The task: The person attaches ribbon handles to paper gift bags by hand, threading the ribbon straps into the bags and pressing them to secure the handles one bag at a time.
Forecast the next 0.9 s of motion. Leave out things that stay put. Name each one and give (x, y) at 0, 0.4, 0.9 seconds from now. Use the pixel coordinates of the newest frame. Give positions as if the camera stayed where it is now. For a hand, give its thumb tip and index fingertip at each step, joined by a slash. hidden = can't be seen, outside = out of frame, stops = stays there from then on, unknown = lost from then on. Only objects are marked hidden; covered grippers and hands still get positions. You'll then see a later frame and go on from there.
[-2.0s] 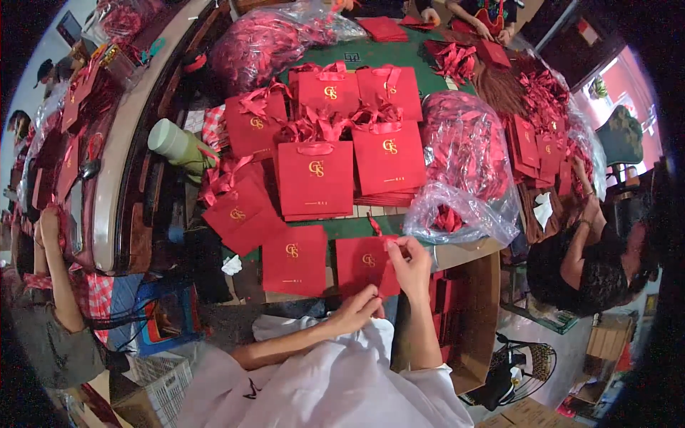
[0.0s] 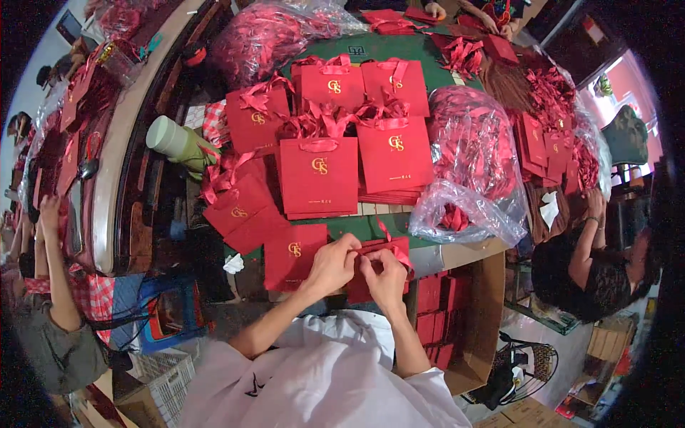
left hand: (354, 254)/(354, 247) (356, 255)/(358, 250) (365, 266)/(362, 259)
right hand: (365, 259)/(370, 258) (365, 259)/(372, 258) (381, 258)/(383, 255)

